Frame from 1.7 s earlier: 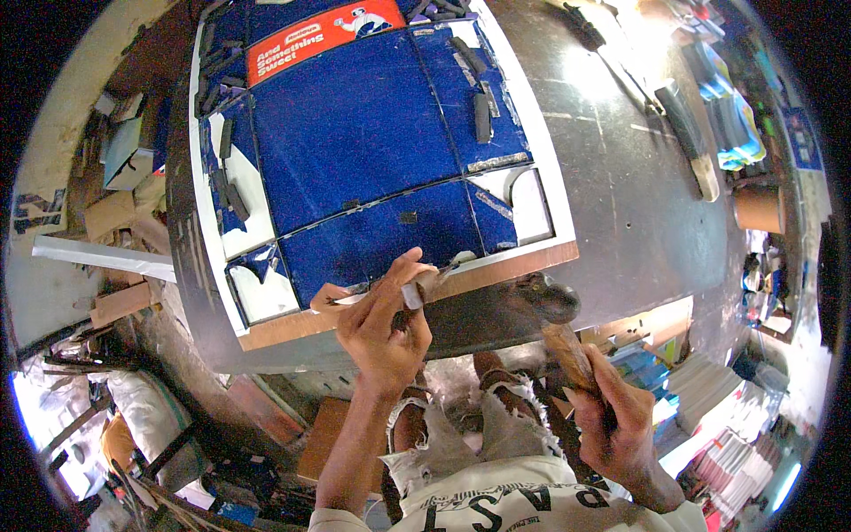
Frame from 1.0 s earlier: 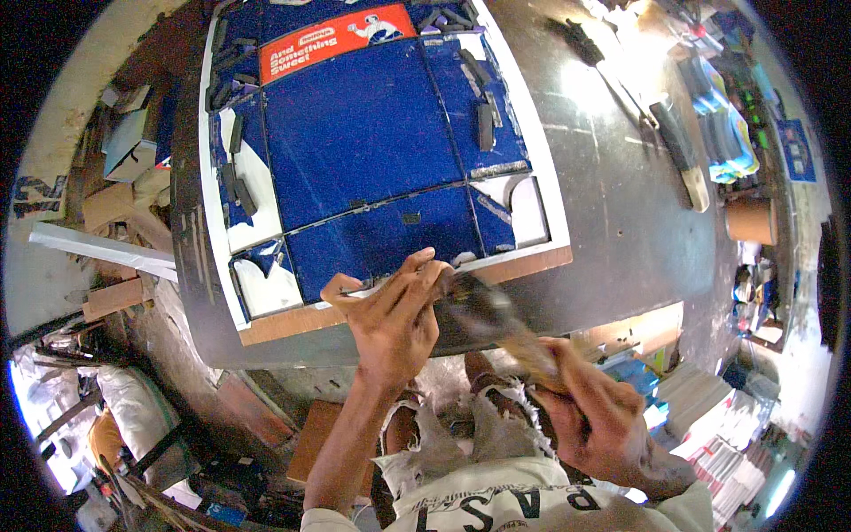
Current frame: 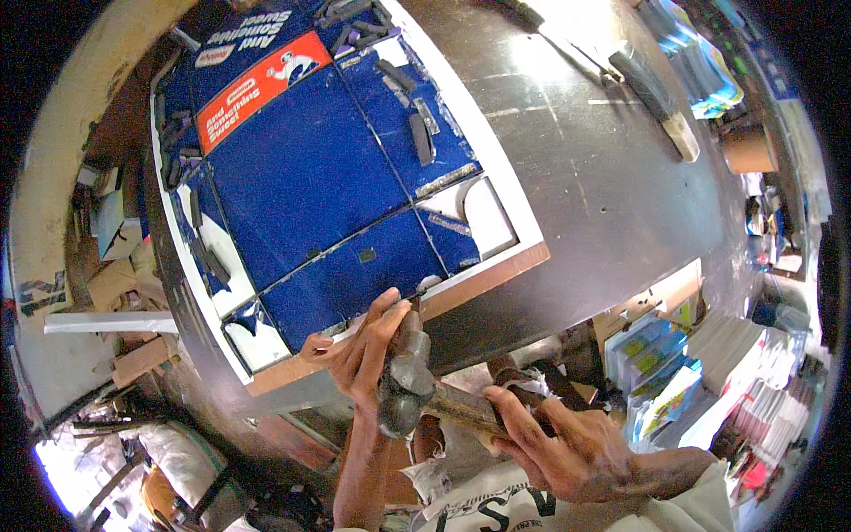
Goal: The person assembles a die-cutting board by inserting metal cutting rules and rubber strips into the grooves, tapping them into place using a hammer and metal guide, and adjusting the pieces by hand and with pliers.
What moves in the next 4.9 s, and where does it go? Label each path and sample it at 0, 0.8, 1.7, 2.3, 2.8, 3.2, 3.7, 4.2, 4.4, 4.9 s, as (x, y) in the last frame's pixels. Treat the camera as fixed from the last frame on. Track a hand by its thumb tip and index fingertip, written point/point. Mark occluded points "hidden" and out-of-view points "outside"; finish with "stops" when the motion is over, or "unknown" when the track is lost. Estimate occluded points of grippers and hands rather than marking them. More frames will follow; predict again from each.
ball-peen hammer with wooden handle: (449, 403) (454, 443) (446, 393) (506, 428) (504, 413) (500, 402) (422, 482) (440, 453) (444, 443) (411, 453)
thick metal chisel block: (410, 326) (397, 342) (404, 317) (340, 355) (354, 351) (384, 341) (368, 344) (367, 352) (370, 350) (382, 348)
left hand: (410, 334)/(398, 310) (425, 344)/(391, 307) (405, 329)/(391, 306) (349, 339)/(345, 332) (353, 338)/(354, 320) (366, 351)/(369, 318) (357, 343)/(361, 317) (363, 342)/(363, 322) (371, 347)/(366, 323) (390, 354)/(371, 323)
right hand: (514, 471)/(501, 424) (521, 486)/(496, 431) (518, 449)/(503, 402) (520, 476)/(518, 423) (518, 453)/(520, 415) (519, 449)/(522, 406) (496, 489)/(453, 474) (501, 494)/(477, 438) (499, 492)/(473, 437) (505, 472)/(450, 458)

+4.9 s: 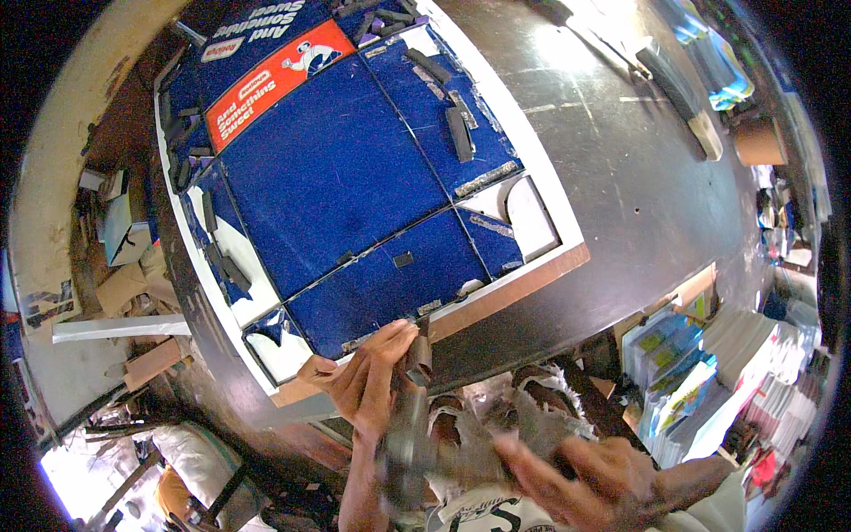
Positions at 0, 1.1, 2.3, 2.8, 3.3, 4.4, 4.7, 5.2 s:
ball-peen hammer with wooden handle: (452, 460) (460, 467) (528, 431) (647, 215) (640, 213) (513, 404) (614, 360) (558, 338)
thick metal chisel block: (420, 354) (415, 358) (317, 392) (345, 380) (394, 342) (424, 329) (299, 372) (405, 346)
left hand: (429, 360)/(407, 328) (430, 369)/(404, 333) (338, 377)/(314, 369) (377, 369)/(345, 350) (393, 347)/(397, 322) (413, 341)/(415, 317) (331, 359)/(319, 348) (396, 353)/(399, 327)
right hand: (543, 474)/(494, 464) (542, 476)/(511, 460) (537, 465)/(545, 439) (644, 253)/(655, 235) (640, 252)/(649, 237) (563, 432)/(541, 401) (603, 434)/(624, 356) (581, 397)/(589, 343)

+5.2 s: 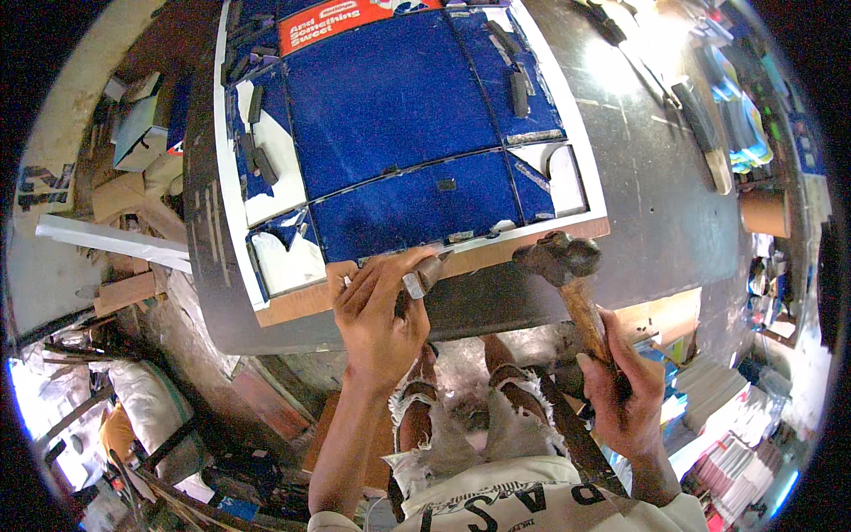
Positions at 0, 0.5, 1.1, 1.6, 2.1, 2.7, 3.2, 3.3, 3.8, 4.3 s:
ball-peen hammer with wooden handle: (576, 295) (557, 377) (574, 324) (536, 330) (425, 325) (502, 327) (483, 383) (483, 344) (574, 303) (480, 328)
thick metal chisel block: (424, 275) (460, 264) (359, 290) (377, 272) (384, 272) (392, 273) (415, 280) (406, 270) (300, 284) (342, 289)
left hand: (410, 285)/(426, 250) (426, 276)/(446, 243) (349, 291)/(359, 269) (363, 284)/(378, 250) (402, 290)/(399, 258) (372, 286)/(383, 262) (378, 283)/(394, 263) (378, 283)/(393, 264) (315, 291)/(316, 273) (325, 292)/(337, 279)
right hand: (590, 361)/(606, 303) (588, 401)/(601, 340) (586, 387)/(601, 323) (557, 397)/(572, 328) (525, 418)/(487, 354) (562, 397)/(545, 321) (531, 408)/(510, 359) (536, 404)/(520, 350) (571, 386)/(593, 314) (513, 403)/(520, 333)

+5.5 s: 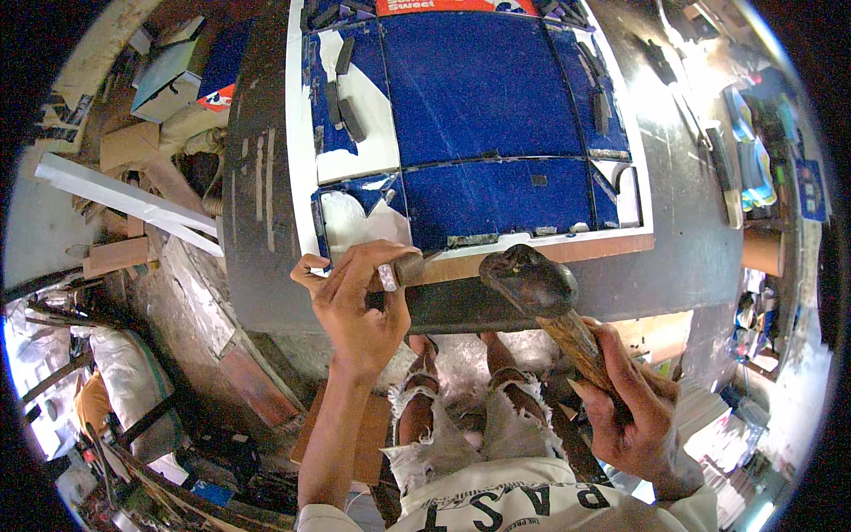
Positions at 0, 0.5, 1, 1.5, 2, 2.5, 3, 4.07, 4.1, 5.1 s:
ball-peen hammer with wooden handle: (561, 325) (525, 357) (486, 365) (528, 355) (574, 317) (522, 385) (499, 331) (323, 405) (320, 415) (604, 346)
thick metal chisel block: (400, 271) (430, 273) (439, 266) (427, 264) (347, 270) (354, 378) hidden hidden hidden hidden
thin flat metal guide: hidden hidden hidden hidden hidden hidden hidden outside outside (466, 426)
left hand: (389, 270)/(410, 255) (404, 273)/(416, 257) (420, 282)/(423, 260) (410, 269)/(419, 256) (345, 278)/(344, 253) (385, 381)/(369, 368) (371, 464)/(365, 463) outside outside (476, 430)/(492, 414)
right hand: (582, 389)/(600, 317) (573, 405)/(562, 345) (579, 406)/(529, 363) (557, 391)/(555, 327) (584, 390)/(605, 325) (530, 409)/(545, 397) (500, 338)/(518, 328) (350, 417)/(356, 408) (348, 427)/(355, 418) (562, 414)/(603, 408)

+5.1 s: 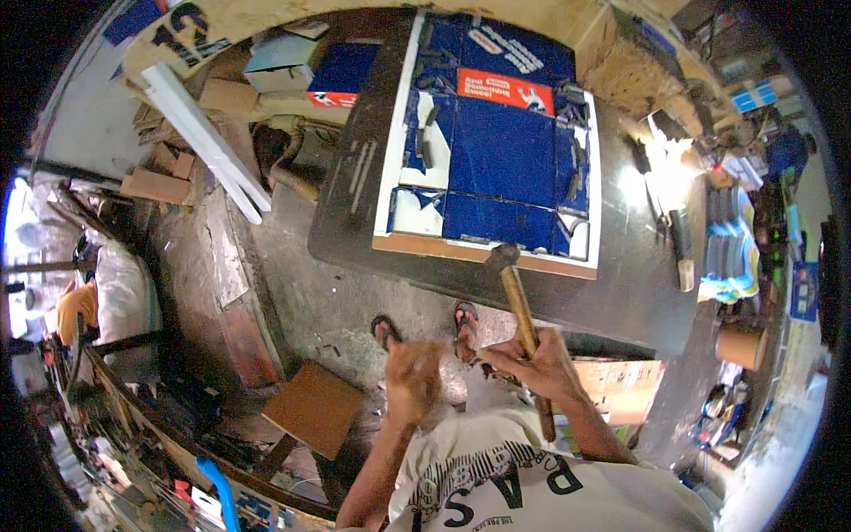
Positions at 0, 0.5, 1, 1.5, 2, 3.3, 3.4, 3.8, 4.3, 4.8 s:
ball-peen hammer with wooden handle: (521, 313) (542, 283) (532, 284) (532, 283) (529, 271) (517, 283) (514, 281) (506, 275) (477, 295) (501, 278)
thin flat metal guide: (423, 354) (438, 251) (443, 245) (446, 246) (448, 245) (429, 252) (426, 247) stops
left hand: (430, 362)/(441, 345) (426, 261)/(432, 250) (420, 257)/(433, 242) (420, 256)/(435, 241) (421, 256)/(436, 241) (404, 263)/(417, 247) stops
right hand: (490, 357)/(520, 360) (517, 311)/(525, 322) (501, 317)/(511, 323) (499, 320)/(512, 319) (511, 298)/(518, 313) (507, 322)/(522, 295) (504, 322)/(520, 293) (501, 313)/(515, 281) (482, 315)/(487, 278) (494, 310)/(505, 274)

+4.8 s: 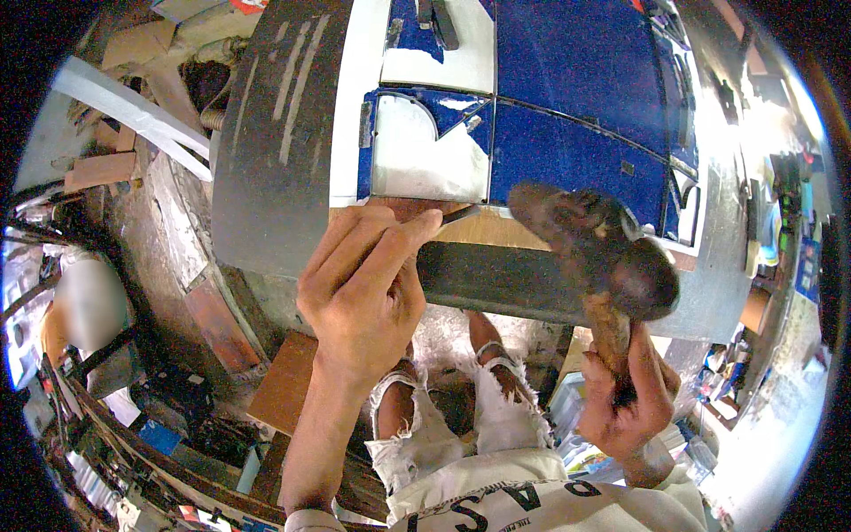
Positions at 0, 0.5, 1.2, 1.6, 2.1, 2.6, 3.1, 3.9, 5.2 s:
ball-peen hammer with wooden handle: (605, 299) (541, 275) (598, 300) (612, 308) (566, 278) (509, 327) (420, 296) (416, 311) (712, 262)
thin flat metal guide: (452, 215) (450, 211) (461, 214) (396, 245) (390, 212) (385, 217) (358, 219) (374, 221) (341, 308)
left hand: (401, 243)/(428, 213) (402, 241)/(429, 214) (410, 241)/(437, 210) (360, 273)/(383, 241) (344, 240)/(363, 208) (343, 244)/(361, 211) (355, 255)/(351, 214) (342, 252)/(347, 218) (398, 310)/(373, 311)
right hand: (584, 361)/(619, 298) (556, 349)/(579, 287) (571, 350)/(606, 294) (591, 373)/(624, 316) (564, 359)/(591, 296) (548, 373)/(560, 308) (500, 377)/(493, 320) (490, 377)/(492, 314) (707, 293)/(724, 274)

